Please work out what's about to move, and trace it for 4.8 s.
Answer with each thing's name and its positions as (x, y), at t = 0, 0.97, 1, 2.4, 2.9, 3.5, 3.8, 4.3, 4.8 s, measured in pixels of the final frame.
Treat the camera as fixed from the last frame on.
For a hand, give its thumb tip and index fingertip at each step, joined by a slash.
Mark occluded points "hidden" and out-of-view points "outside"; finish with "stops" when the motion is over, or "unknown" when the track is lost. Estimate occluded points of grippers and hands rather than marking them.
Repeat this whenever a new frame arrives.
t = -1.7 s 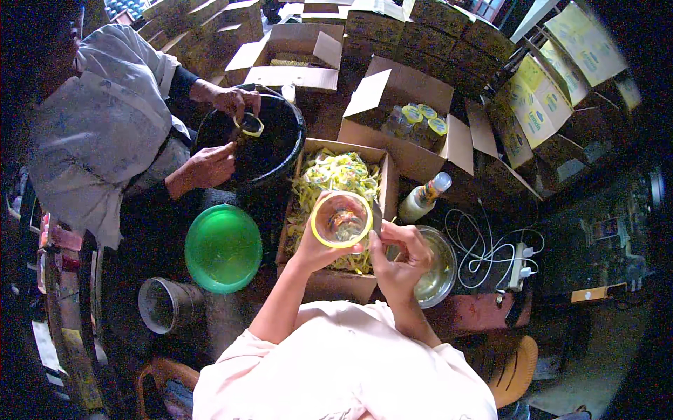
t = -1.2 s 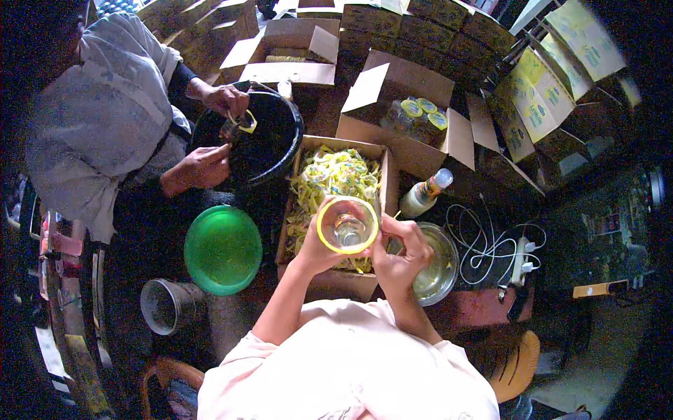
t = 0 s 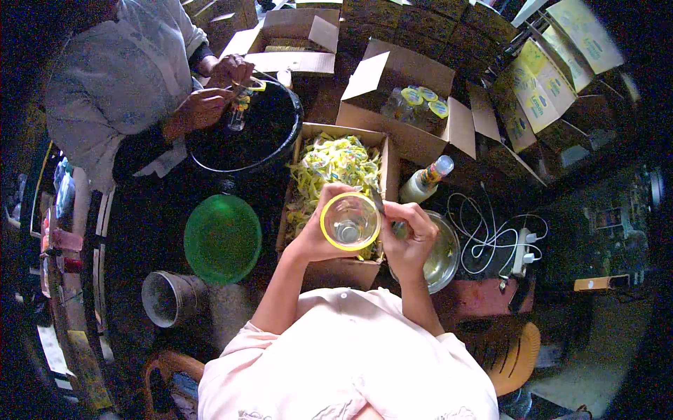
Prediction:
left hand: (366, 247)/(358, 195) (362, 249)/(345, 188) (363, 248)/(345, 188) (357, 255)/(348, 189) (355, 262)/(353, 194) (354, 244)/(343, 190) (363, 239)/(341, 186) (361, 240)/(339, 184) (359, 245)/(343, 187)

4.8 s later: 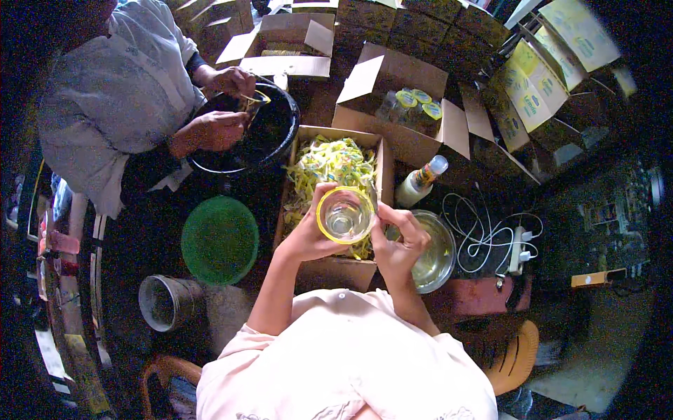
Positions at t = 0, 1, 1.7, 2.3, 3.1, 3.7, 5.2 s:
clear plastic cup with yellow rim and colorful label: (345, 215) (348, 223) (343, 235) (345, 236) (349, 234) (353, 232) (347, 231)
small metal cutter blade: (373, 202) (374, 198) (365, 216) (365, 221) (363, 216) (374, 191) (368, 202)
left hand: (356, 244)/(339, 186) (359, 251)/(352, 196) (346, 266)/(350, 208) (343, 267)/(348, 199) (347, 265)/(354, 202) (347, 260)/(362, 205) (350, 264)/(353, 196)
right hand: (375, 215)/(379, 204) (379, 216)/(385, 205) (385, 223)/(379, 217) (384, 229)/(378, 223) (381, 224)/(376, 217) (378, 208)/(381, 197) (376, 219)/(378, 207)

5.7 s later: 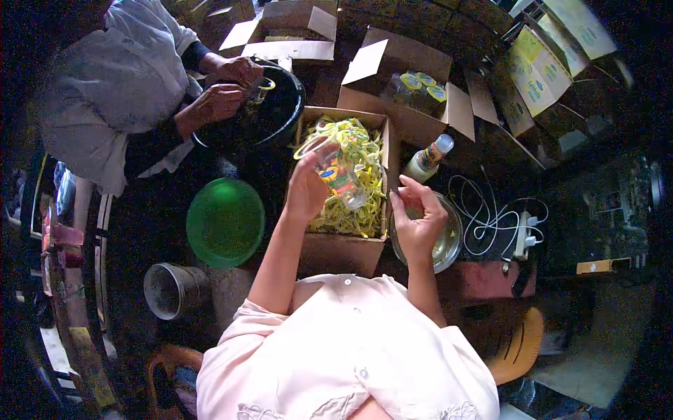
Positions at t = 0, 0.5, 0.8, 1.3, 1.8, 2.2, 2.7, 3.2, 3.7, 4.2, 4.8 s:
clear plastic cup with yellow rim and colorful label: (333, 172) (335, 168) (337, 165) (333, 166) (314, 164) (306, 183) (309, 201) (316, 193) (323, 193) (305, 144) (286, 109)
small metal cutter blade: (393, 194) (373, 202) (369, 203) (364, 203) (381, 201) (421, 230) (411, 241) (424, 248) (443, 245) (445, 248) (437, 261)
left hand: (320, 159)/(329, 143) (318, 153)/(326, 138) (301, 150)/(328, 137) (310, 154)/(327, 151) (300, 160)/(301, 146) (283, 174)/(295, 167) (280, 191)/(294, 181) (283, 182)/(301, 173) (300, 180)/(313, 172) (287, 131)/(300, 125) (267, 104)/(275, 98)
right hand: (395, 195)/(402, 179) (376, 211)/(378, 198) (374, 216)/(385, 197) (371, 216)/(378, 196) (379, 212)/(390, 195) (418, 227)/(428, 221) (407, 233)/(417, 221) (419, 243)/(427, 228) (442, 246)/(446, 230) (441, 254)/(446, 238) (437, 254)/(450, 239)

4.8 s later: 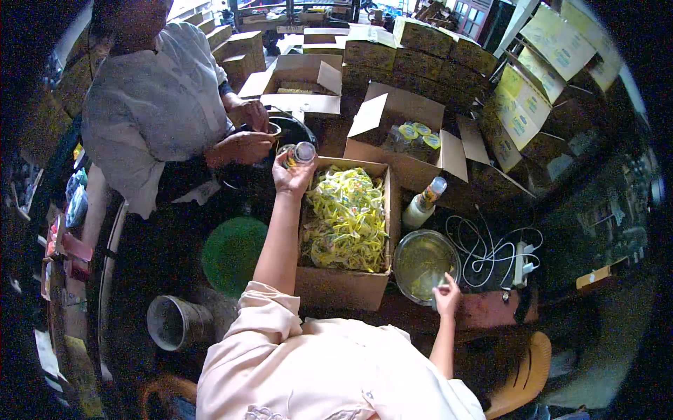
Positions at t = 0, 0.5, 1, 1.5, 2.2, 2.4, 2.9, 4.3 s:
clear plastic cup with yellow rim and colorful label: (299, 156) (288, 145) (282, 151) (291, 159) (353, 152) (401, 166) (433, 181) (431, 191)
left hand: (282, 152)/(289, 146) (271, 140)/(287, 134) (267, 148)/(286, 138) (280, 157)/(300, 149) (348, 172)/(343, 162) (392, 182)/(374, 160) (431, 180)/(427, 162) (429, 207)/(421, 172)
right hand: (438, 287)/(448, 272) (432, 295)/(443, 284) (433, 294)/(443, 282) (433, 295)/(442, 282) (436, 296)/(438, 286) (435, 293)/(439, 282) (438, 292)/(441, 278) (447, 278)/(445, 265)

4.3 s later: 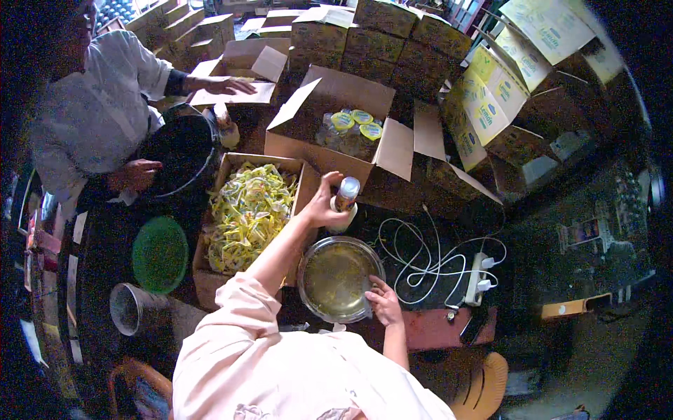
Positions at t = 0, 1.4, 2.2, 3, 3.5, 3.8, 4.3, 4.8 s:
small metal cutter blade: (368, 301) (371, 291) (378, 285) (380, 283) (367, 286) (369, 284) (362, 278) (253, 219)
plastic drink cup with yellow Lemon lid: (368, 134) (368, 134) (370, 138) (361, 92) (219, 182) (193, 197) (163, 225) (178, 233)
left hand: (348, 212)/(340, 171) (341, 144)/(326, 132) (366, 145)/(375, 138) (362, 104)/(342, 66) (206, 160)/(229, 155) (187, 171)/(211, 160) (221, 230)/(194, 188) (230, 244)/(211, 203)
right hand: (368, 295)/(371, 277) (371, 295)/(374, 277) (375, 285)/(379, 272) (377, 281)/(383, 267) (362, 284)/(367, 268) (362, 284)/(369, 268) (362, 275)/(370, 269) (262, 232)/(262, 211)

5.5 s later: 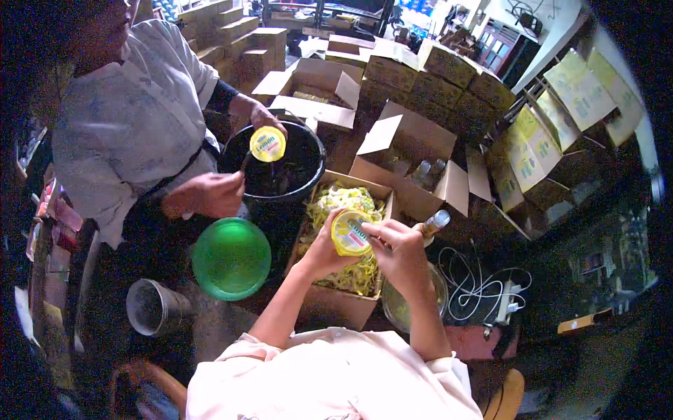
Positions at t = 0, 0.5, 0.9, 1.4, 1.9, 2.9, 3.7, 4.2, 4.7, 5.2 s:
small metal cutter blade: (360, 227) (349, 233) (344, 235) (346, 233) (349, 248) (335, 226) (342, 229) (372, 220) (394, 254) (387, 264)
plastic drink cup with yellow Lemon lid: (352, 233) (346, 240) (343, 244) (345, 244) (337, 234) (342, 234) (342, 231) (335, 225) (306, 195) (285, 171)
left hand: (362, 254)/(347, 208) (361, 262)/(348, 217) (357, 265)/(346, 221) (360, 265)/(351, 220) (350, 254)/(338, 210) (343, 262)/(352, 208) (342, 259)/(353, 210) (338, 251)/(344, 203) (321, 209)/(312, 175) (300, 156)/(294, 150)
right hand: (373, 239)/(366, 224) (364, 249)/(359, 234) (357, 253)/(352, 237) (358, 251)/(352, 238) (371, 263)/(361, 254) (363, 236)/(345, 229) (368, 231)/(351, 229) (398, 226)/(383, 221) (403, 262)/(401, 247) (398, 275)/(397, 262)

